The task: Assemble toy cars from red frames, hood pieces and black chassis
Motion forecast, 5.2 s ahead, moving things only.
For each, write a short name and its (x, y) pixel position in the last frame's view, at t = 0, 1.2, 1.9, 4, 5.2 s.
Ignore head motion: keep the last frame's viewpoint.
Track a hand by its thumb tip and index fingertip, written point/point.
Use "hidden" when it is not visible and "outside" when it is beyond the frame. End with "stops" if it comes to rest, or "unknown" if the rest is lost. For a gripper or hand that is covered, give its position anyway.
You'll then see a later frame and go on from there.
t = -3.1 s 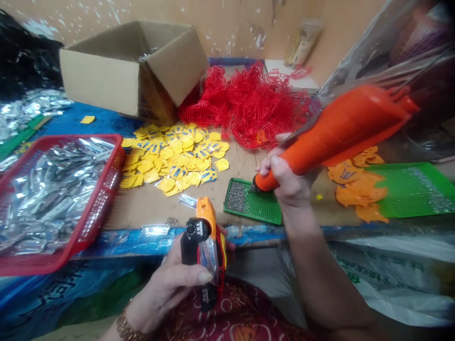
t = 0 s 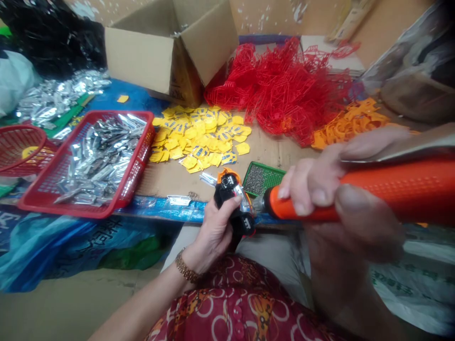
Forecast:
orange electric screwdriver: (377, 192) (401, 146) (364, 145) hidden hidden
red toy car frame with orange hood: (238, 189) (227, 214) (265, 204) (161, 217) (143, 237)
black toy car chassis: (233, 207) (203, 242) hidden (176, 218) (156, 232)
left hand: (246, 195)/(237, 191) (202, 203)/(245, 203) (253, 185)/(266, 183) (152, 203)/(182, 201) (129, 227)/(160, 219)
right hand: (340, 188)/(341, 190) (275, 190)/(287, 169) (294, 187)/(302, 160) (274, 197)/(276, 198) (113, 160)/(128, 164)

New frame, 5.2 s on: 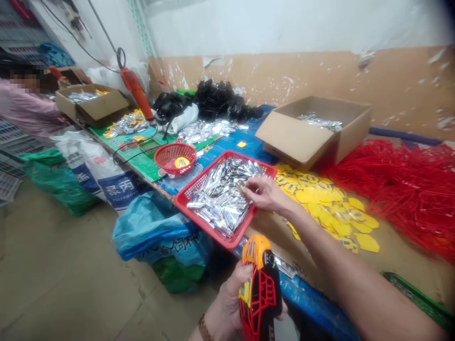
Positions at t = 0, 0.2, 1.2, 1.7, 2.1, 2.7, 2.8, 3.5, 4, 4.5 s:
red toy car frame with orange hood: (255, 284) (255, 282) (303, 278) (301, 272) (304, 274) (310, 280) (307, 278) (299, 276) (308, 304) outside
black toy car chassis: (272, 289) (271, 288) (324, 292) (322, 279) (321, 265) (326, 269) (324, 267) (319, 274) (333, 324) outside
silver side trim piece: (243, 189) (263, 199) (326, 277) (340, 282) (338, 288) (340, 293) (337, 291) (325, 299) (317, 313) outside
left hand: (249, 265)/(269, 271) (250, 258)/(270, 268) (310, 265)/(301, 255) (308, 261)/(300, 252) (316, 267)/(304, 251) (323, 275)/(310, 259) (322, 274)/(308, 259) (317, 287)/(304, 271) (307, 297)/(314, 277) outside/(341, 340)
right hand: (244, 190)/(250, 198) (264, 199)/(268, 209) (336, 293)/(328, 279) (344, 300)/(341, 287) (341, 302)/(340, 293) (335, 298)/(339, 299) (334, 300)/(336, 296) (326, 324)/(321, 283) (324, 318)/(339, 279) outside/(331, 321)

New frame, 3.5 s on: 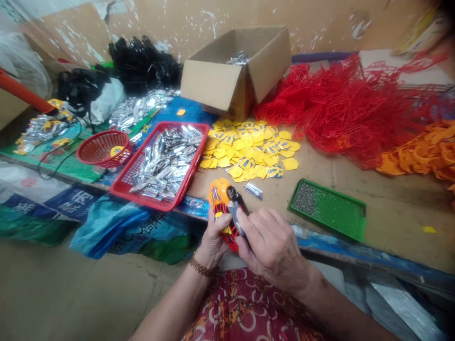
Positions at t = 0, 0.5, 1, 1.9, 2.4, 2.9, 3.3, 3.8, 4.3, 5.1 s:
red toy car frame with orange hood: (223, 212) (231, 228) (246, 254) (244, 240) (251, 235) (257, 230) (257, 242) (271, 225) (271, 221) (271, 220)
black toy car chassis: (237, 205) (248, 234) (264, 273) (258, 253) (265, 250) (271, 247) (271, 258) (288, 240) (286, 233) (286, 232)
silver side trim piece: (237, 220) (238, 232) (256, 276) (249, 241) (254, 242) (260, 243) (262, 246) (277, 229) (275, 220) (276, 220)
left hand: (231, 215)/(231, 208) (230, 225)/(244, 208) (252, 262)/(263, 241) (263, 247)/(265, 237) unknown
right hand: (236, 236)/(234, 210) (237, 233)/(250, 202) (254, 284)/(249, 232) outside outside unknown

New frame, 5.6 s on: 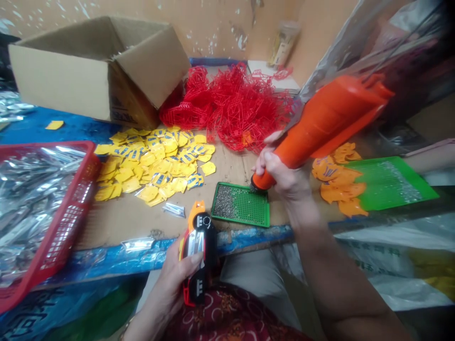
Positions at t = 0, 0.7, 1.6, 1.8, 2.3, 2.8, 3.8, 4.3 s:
orange electric screwdriver: (320, 128) hidden hidden hidden hidden hidden (364, 132) (355, 135)
red toy car frame with orange hood: (190, 248) (202, 237) (205, 246) (205, 246) (204, 248) (202, 251) (197, 244) (197, 243)
black toy car chassis: (207, 256) (218, 247) (219, 257) (220, 257) (219, 258) (221, 253) (215, 247) (215, 246)
silver side trim piece: (196, 245) (210, 237) (215, 240) (215, 240) (213, 244) (208, 247) (203, 243) (203, 241)
left hand: (203, 252)/(208, 236) (219, 245)/(214, 232) (222, 249)/(219, 232) (222, 250)/(219, 234) (221, 253)/(218, 239) (210, 272)/(214, 232) (211, 258)/(206, 225) (210, 260)/(207, 223)
right hand: (258, 152)/(272, 142) (317, 152)/(328, 130) unknown

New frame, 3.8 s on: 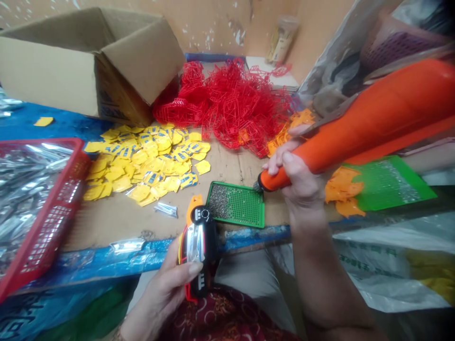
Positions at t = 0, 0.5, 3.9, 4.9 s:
orange electric screwdriver: (359, 128) (351, 131) hidden (359, 41)
red toy car frame with orange hood: (188, 246) (188, 245) (189, 249) (187, 232)
black toy car chassis: (207, 249) (207, 248) (209, 244) (207, 228)
silver side trim piece: (195, 244) (195, 243) (201, 244) (201, 227)
left hand: (201, 261)/(199, 226) (200, 263)/(200, 224) (212, 273)/(199, 233) (197, 221)/(196, 206)

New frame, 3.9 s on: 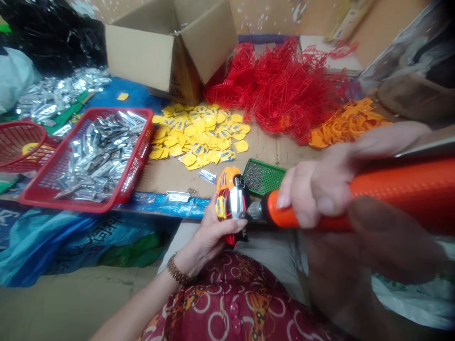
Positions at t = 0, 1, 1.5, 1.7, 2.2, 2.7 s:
orange electric screwdriver: (366, 199) outside stops
red toy car frame with orange hood: (226, 204) (229, 189) (222, 196) (219, 199) (183, 200) (152, 214)
black toy car chassis: (243, 204) (246, 188) (244, 196) (258, 194) (259, 187) (238, 193)
silver side trim piece: (237, 203) (241, 186) (229, 195) (225, 198) (197, 212) (170, 215)
left hand: (246, 222)/(234, 196) (241, 178)/(237, 171) unknown

